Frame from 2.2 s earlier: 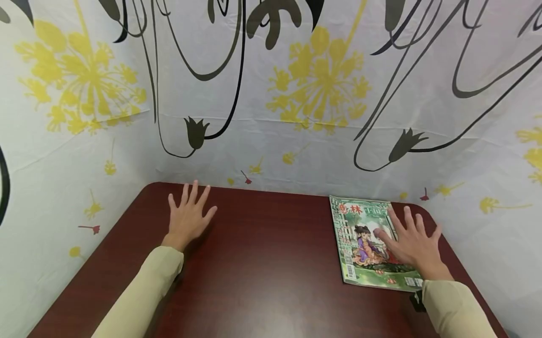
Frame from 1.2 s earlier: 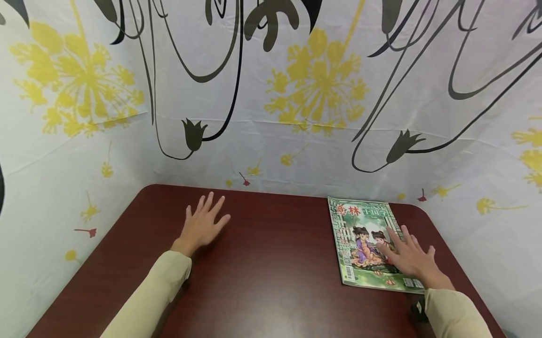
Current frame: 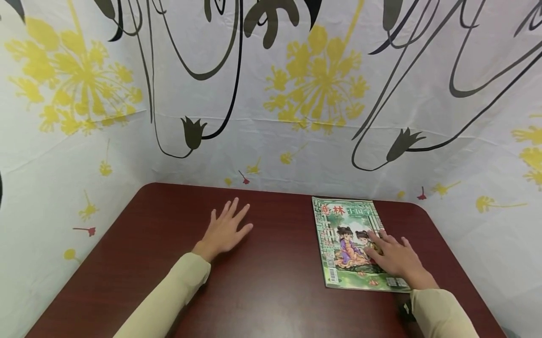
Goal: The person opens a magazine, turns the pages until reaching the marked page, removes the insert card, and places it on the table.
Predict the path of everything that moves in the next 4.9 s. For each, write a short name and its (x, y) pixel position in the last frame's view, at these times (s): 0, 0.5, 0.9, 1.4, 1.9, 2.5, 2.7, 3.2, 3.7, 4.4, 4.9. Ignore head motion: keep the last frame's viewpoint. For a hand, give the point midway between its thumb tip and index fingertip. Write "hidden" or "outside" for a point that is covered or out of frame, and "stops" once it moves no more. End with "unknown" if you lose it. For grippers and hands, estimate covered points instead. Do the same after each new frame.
green illustrated magazine: (352, 241) (339, 240) (332, 239) (322, 238) (313, 237) (303, 236) (301, 236) (296, 236) (292, 237) stops
right hand: (371, 241) (358, 241) (349, 240) (339, 238) unknown

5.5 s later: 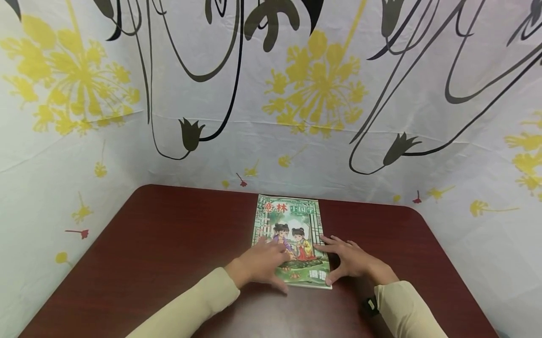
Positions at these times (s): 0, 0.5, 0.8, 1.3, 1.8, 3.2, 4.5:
green illustrated magazine: (289, 239) (289, 240) (289, 240) (289, 240) (288, 240) (284, 237) (268, 237)
left hand: (293, 277) (292, 276) (293, 274) (291, 271) (291, 248) (278, 242) (269, 246)
right hand: (325, 261) (324, 261) (324, 258) (334, 241) (335, 240) (322, 266) (322, 266)

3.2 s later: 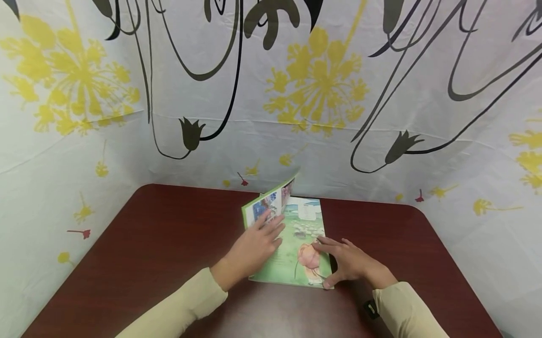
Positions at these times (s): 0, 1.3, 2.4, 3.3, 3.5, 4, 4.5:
green illustrated magazine: (285, 237) (269, 237) (264, 237) stops
left hand: (279, 242) (270, 246) (261, 247) (273, 255) stops
right hand: (323, 266) (323, 265) (323, 265) (319, 257) (318, 256) (318, 253) (325, 248)

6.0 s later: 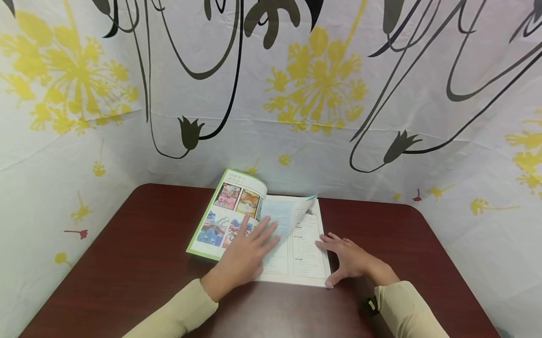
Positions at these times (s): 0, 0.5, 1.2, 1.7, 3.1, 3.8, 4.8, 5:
left hand: (276, 247) (269, 255) (266, 253) (264, 254) (266, 255) (271, 262) (269, 256) (269, 254)

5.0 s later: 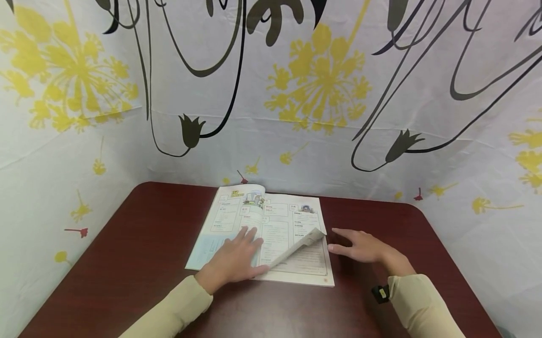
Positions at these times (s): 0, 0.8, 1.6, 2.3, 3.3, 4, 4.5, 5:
left hand: (270, 254) (273, 242) (275, 251) (272, 248) (266, 253) (263, 253) (266, 254) (274, 259)
right hand: (336, 238) (326, 258) (327, 259) (327, 259) (327, 260) (327, 259) stops

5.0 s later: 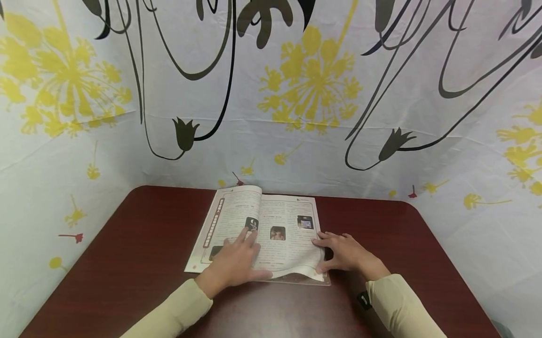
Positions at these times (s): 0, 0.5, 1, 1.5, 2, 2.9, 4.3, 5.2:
left hand: (270, 260) (268, 264) (268, 261) (267, 260) (267, 251) (274, 247) (265, 252) (259, 254)
right hand: (319, 256) (317, 254) (320, 252) (327, 236) (329, 240) (320, 258) stops

